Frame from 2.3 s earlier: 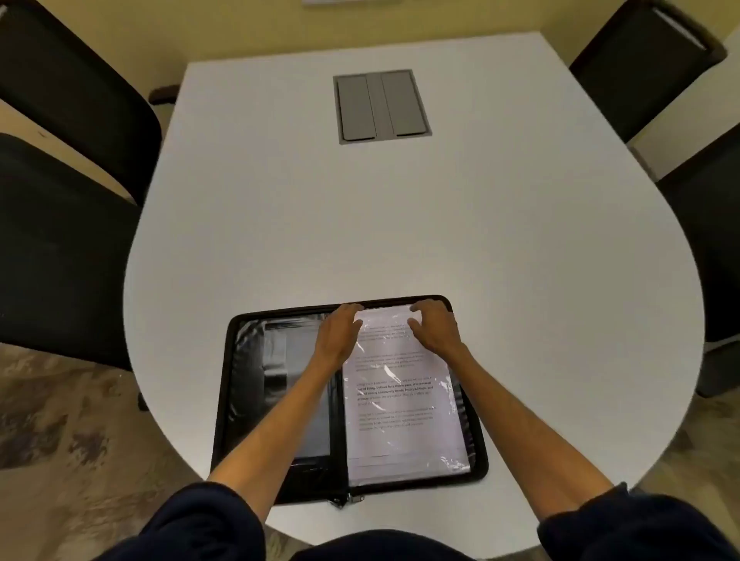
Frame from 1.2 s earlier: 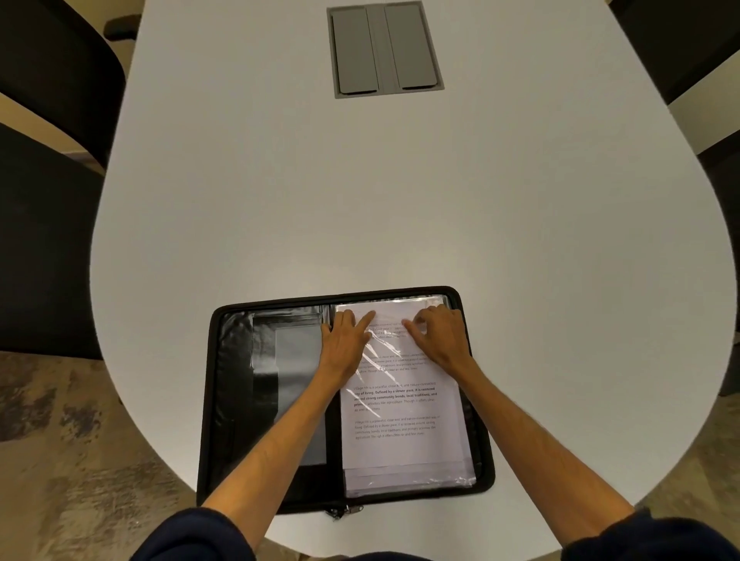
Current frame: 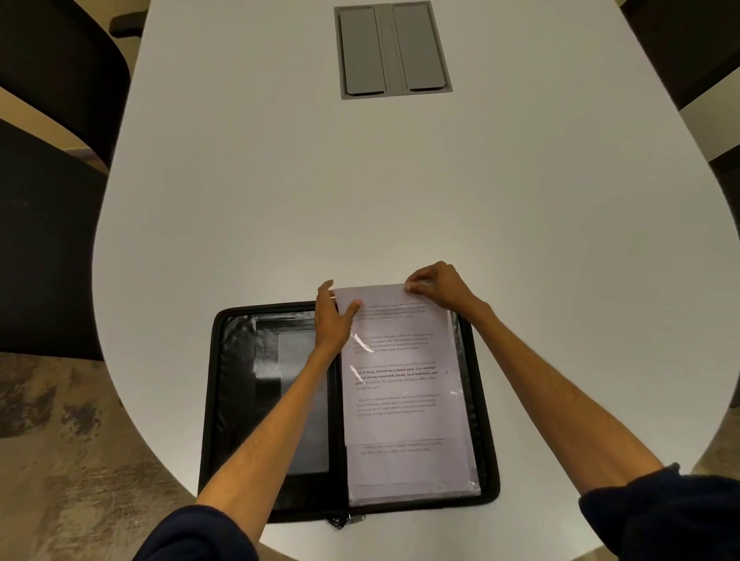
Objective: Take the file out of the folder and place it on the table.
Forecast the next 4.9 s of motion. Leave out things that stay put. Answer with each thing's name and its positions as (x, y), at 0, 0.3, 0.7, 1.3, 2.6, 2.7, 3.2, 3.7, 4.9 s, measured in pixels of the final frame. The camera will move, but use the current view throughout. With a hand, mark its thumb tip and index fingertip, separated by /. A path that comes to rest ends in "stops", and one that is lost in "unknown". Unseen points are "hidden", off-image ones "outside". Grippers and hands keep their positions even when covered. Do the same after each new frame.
printed paper sheet: (400, 365) (398, 351) (395, 346) (391, 233) (535, 340) (532, 343) (530, 344) (541, 342) (541, 342)
clear plastic sleeve: (408, 401) (408, 401) (408, 401) (408, 401) (408, 401) (408, 401) (408, 401) (408, 401) (377, 392)
left hand: (359, 301)/(335, 286) (351, 299)/(349, 300) (352, 290)/(350, 286) (348, 226)/(347, 223) (495, 333)/(481, 313) (494, 333)/(478, 313) (499, 329)/(490, 316) (406, 323)/(400, 309) (432, 370)/(385, 356)
right hand: (407, 290)/(407, 289) (409, 273)/(411, 261) (421, 298)/(425, 296) (447, 190)/(442, 187) (583, 330)/(588, 331) (580, 333)/(587, 334) (575, 333)/(592, 323) (477, 318)/(479, 311) (372, 328)/(396, 286)

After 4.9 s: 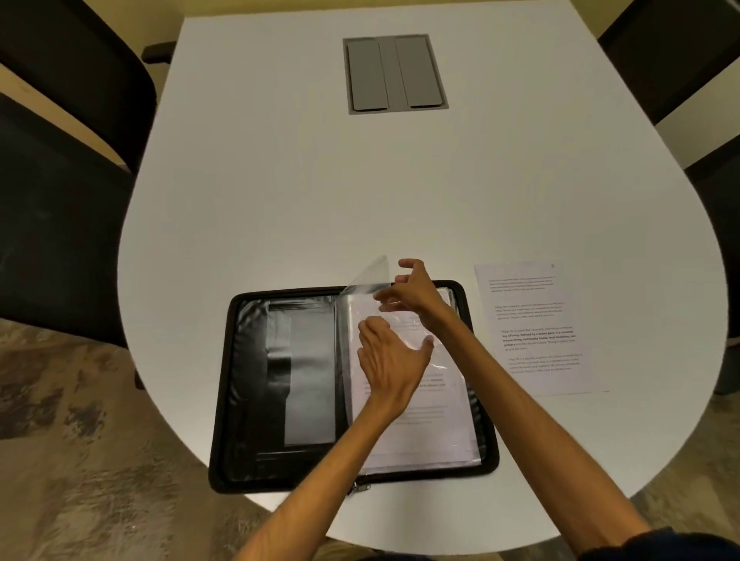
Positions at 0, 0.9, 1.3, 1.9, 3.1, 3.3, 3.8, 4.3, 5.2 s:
printed paper sheet: (413, 382) (413, 382) (413, 382) (413, 382) (413, 382) (413, 382) (411, 375) (410, 371) (402, 298)
clear plastic sleeve: (382, 359) (283, 395) (287, 393) (290, 381) stops
left hand: (433, 335)/(389, 324) (217, 381)/(213, 364) (281, 369)/(281, 361) (373, 317)/(372, 291) (383, 294)/(383, 292) (385, 288)/(386, 293) (398, 293)/(392, 303) (402, 290)/(389, 299) (383, 249)/(366, 232)
right hand: (378, 300)/(398, 265) (280, 385)/(281, 352) (325, 352)/(322, 336) (414, 320)/(418, 297) (423, 299)/(418, 305) (423, 293)/(417, 300) (413, 284)/(412, 287) (410, 291)/(411, 291) (425, 248)/(430, 255)

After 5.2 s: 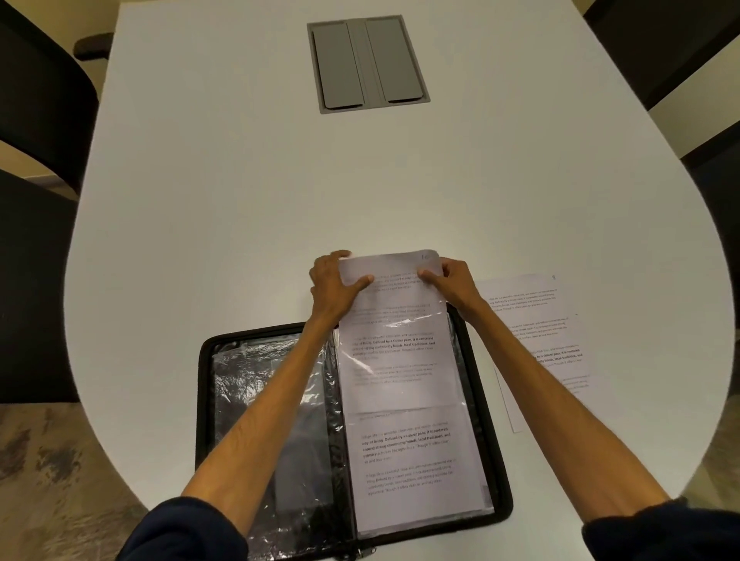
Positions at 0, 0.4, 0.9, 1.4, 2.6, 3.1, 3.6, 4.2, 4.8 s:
printed paper sheet: (397, 333) (384, 279) (432, 195) (535, 282) (532, 351) (542, 350) stops
clear plastic sleeve: (410, 419) (410, 419) (410, 419) (410, 419) (410, 419) (410, 419) (410, 419) (410, 430) (310, 442)
left hand: (372, 278)/(351, 258) (358, 270)/(349, 263) (382, 208)/(374, 200) (484, 282)/(481, 291) (493, 353)/(496, 363) (449, 350)/(444, 340) (392, 380)/(376, 341) (448, 397)/(403, 351) (279, 423)/(271, 399)
right hand: (419, 274)/(424, 280) (423, 244)/(425, 237) (481, 199)/(478, 198) (600, 271)/(599, 270) (583, 341)/(595, 337) (513, 342)/(518, 329) (432, 370)/(442, 328) (402, 359)/(411, 327) (287, 351)/(311, 296)

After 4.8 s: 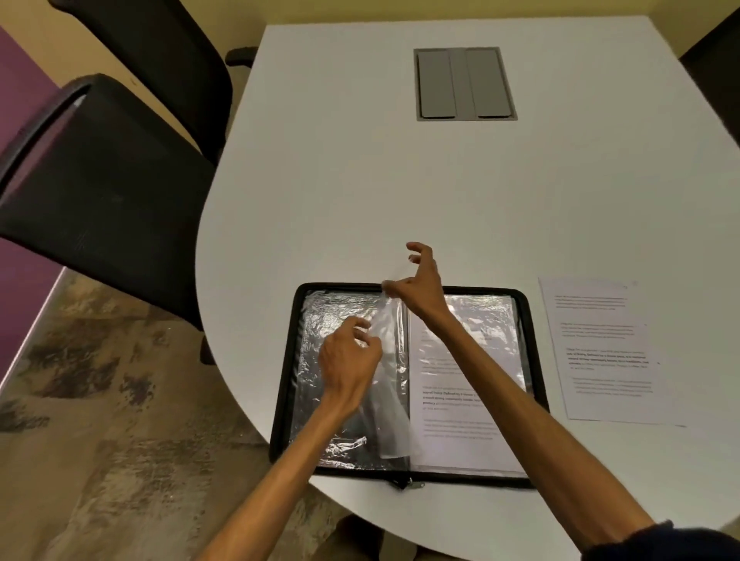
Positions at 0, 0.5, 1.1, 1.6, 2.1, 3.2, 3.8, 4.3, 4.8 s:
printed paper sheet: (465, 385) (465, 385) (465, 385) (465, 385) (465, 385) (475, 376) (466, 319) (457, 268) (497, 189)
clear plastic sleeve: (391, 364) (348, 381) (349, 380) (352, 373) stops
left hand: (371, 339)/(366, 321) (297, 365)/(288, 348) (378, 361)/(372, 345) (428, 325)/(429, 301) (435, 318)/(436, 312) (441, 285)/(439, 279) (439, 267)/(416, 259) (427, 221)/(417, 220) (445, 194)/(444, 193)
right hand: (383, 287)/(408, 247) (371, 353)/(379, 325) (413, 345)/(415, 325) (490, 335)/(490, 311) (481, 307)/(486, 303) (483, 301)/(477, 302) (480, 248)/(477, 247) (482, 259)/(488, 252) (532, 189)/(532, 188)

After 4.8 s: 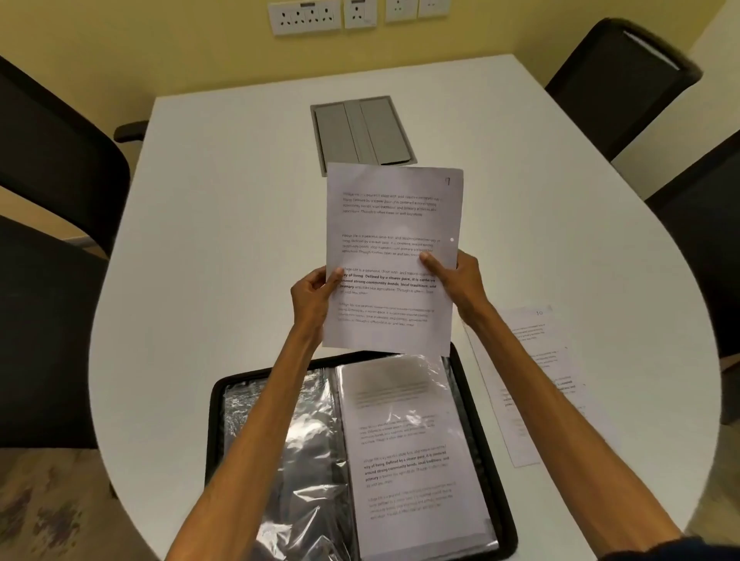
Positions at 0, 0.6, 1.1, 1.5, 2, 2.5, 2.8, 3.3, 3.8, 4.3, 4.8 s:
printed paper sheet: (391, 259) (497, 307) (535, 375) (531, 385) (531, 384) (536, 381) stops
clear plastic sleeve: (413, 457) (413, 457) (413, 457) (413, 457) (413, 457) (413, 457) (413, 457) (415, 456) (400, 460) (327, 491) (291, 495)
left hand: (342, 272)/(342, 269) (447, 329)/(448, 332) (492, 384)/(491, 390) (493, 393)/(492, 408) (493, 385)/(483, 383) (404, 375)/(394, 356) (375, 403)/(368, 367) (374, 409)/(364, 374) (428, 419)/(381, 404) (345, 428)/(295, 423) (251, 445)/(244, 426)
right hand: (424, 255)/(426, 251) (552, 319)/(549, 316) (593, 373)/(592, 370) (589, 383)/(587, 381) (577, 374)/(585, 371) (468, 362)/(471, 353) (421, 391)/(427, 359) (415, 389)/(419, 373) (382, 386)/(375, 358) (317, 398)/(313, 364) (307, 402)/(299, 372)

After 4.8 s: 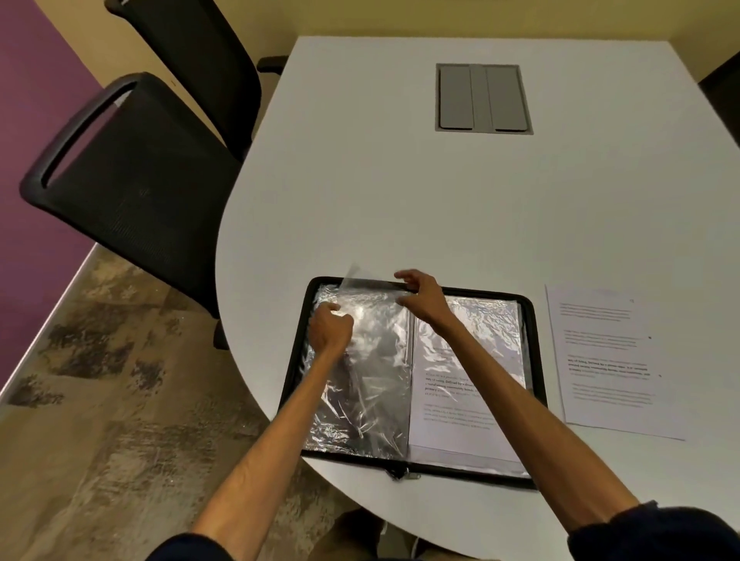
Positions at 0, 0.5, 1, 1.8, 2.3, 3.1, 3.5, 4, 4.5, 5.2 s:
printed paper sheet: (471, 383) (471, 383) (471, 383) (471, 383) (471, 383) (479, 354) (476, 317) (473, 267) (517, 201) (616, 302)
left hand: (344, 322)/(340, 309) (344, 319)/(339, 303) (370, 337)/(373, 330) (440, 323)/(445, 302) (444, 329)/(448, 314) (458, 282)/(447, 265) (451, 261)/(436, 266) (446, 218)/(433, 215) (467, 194)/(465, 200) (562, 279)/(552, 287)
right hand: (398, 301)/(395, 277) (390, 364)/(384, 339) (406, 341)/(405, 321) (489, 335)/(493, 306) (493, 311)/(489, 304) (502, 282)/(498, 285) (503, 250)/(500, 252) (502, 250)/(502, 261) (559, 185)/(552, 196) (670, 300)/(668, 299)

